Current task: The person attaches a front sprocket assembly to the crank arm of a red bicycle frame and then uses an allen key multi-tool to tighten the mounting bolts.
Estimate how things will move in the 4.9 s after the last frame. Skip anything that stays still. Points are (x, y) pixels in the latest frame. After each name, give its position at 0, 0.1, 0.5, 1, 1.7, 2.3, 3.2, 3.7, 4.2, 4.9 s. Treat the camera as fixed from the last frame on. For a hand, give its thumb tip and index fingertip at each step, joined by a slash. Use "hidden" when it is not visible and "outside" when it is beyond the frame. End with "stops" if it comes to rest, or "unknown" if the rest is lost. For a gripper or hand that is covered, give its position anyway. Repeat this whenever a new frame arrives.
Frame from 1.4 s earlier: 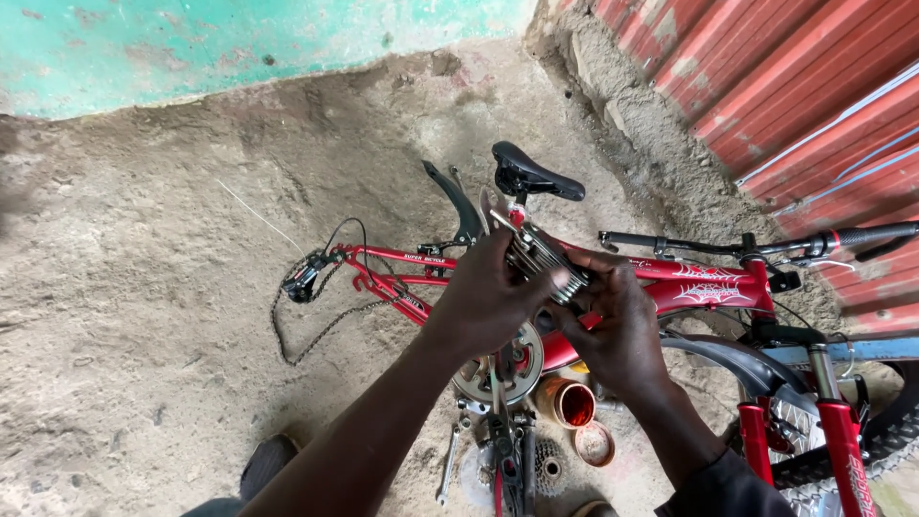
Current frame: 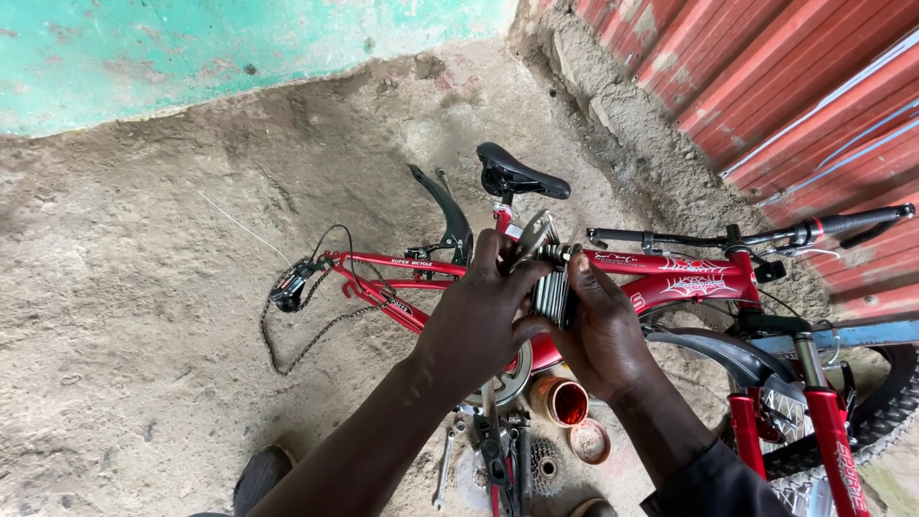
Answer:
folding allen key multi-tool: (553, 287) (546, 291) (546, 291) (538, 286) (539, 290) (533, 289) (539, 293) (533, 293) (519, 270) (513, 253)
flat open-ended wrench: (523, 247) (515, 248) (517, 254) (477, 242) (480, 256) (478, 259) (489, 265) (487, 271) (465, 248) (464, 232)
left hand: (549, 320)/(543, 271) (547, 326)/(537, 278) (545, 329)/(539, 274) (520, 250)/(523, 259) (526, 252)/(525, 289) (519, 254)/(520, 291) (518, 264)/(534, 284) (526, 253)/(542, 274) (506, 231)/(516, 249) (524, 251)/(514, 242)
right hand: (572, 258)/(537, 261) (565, 261)/(530, 266) (566, 262)/(536, 260) (543, 268)/(530, 260) (570, 243)/(542, 280) (565, 247)/(538, 280) (578, 244)/(544, 281) (567, 246)/(536, 282) (550, 242)/(517, 259) (515, 291)/(526, 246)

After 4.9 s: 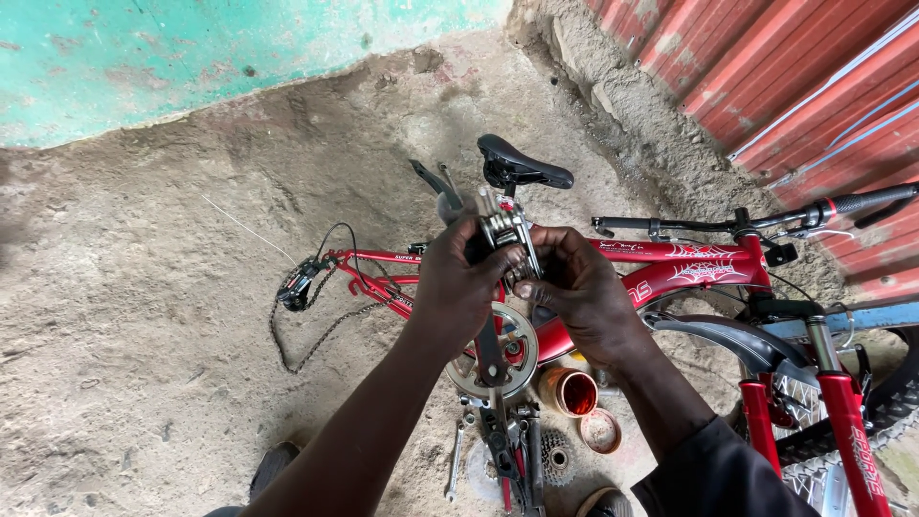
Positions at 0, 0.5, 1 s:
folding allen key multi-tool: (510, 247) (518, 249) (493, 258)
flat open-ended wrench: (459, 228) (469, 229) (438, 232)
left hand: (521, 245)/(511, 236) (524, 247)/(512, 245) (492, 237)/(478, 256)
right hand: (513, 286)/(523, 240) (517, 277)/(526, 253) (502, 301)/(498, 257)

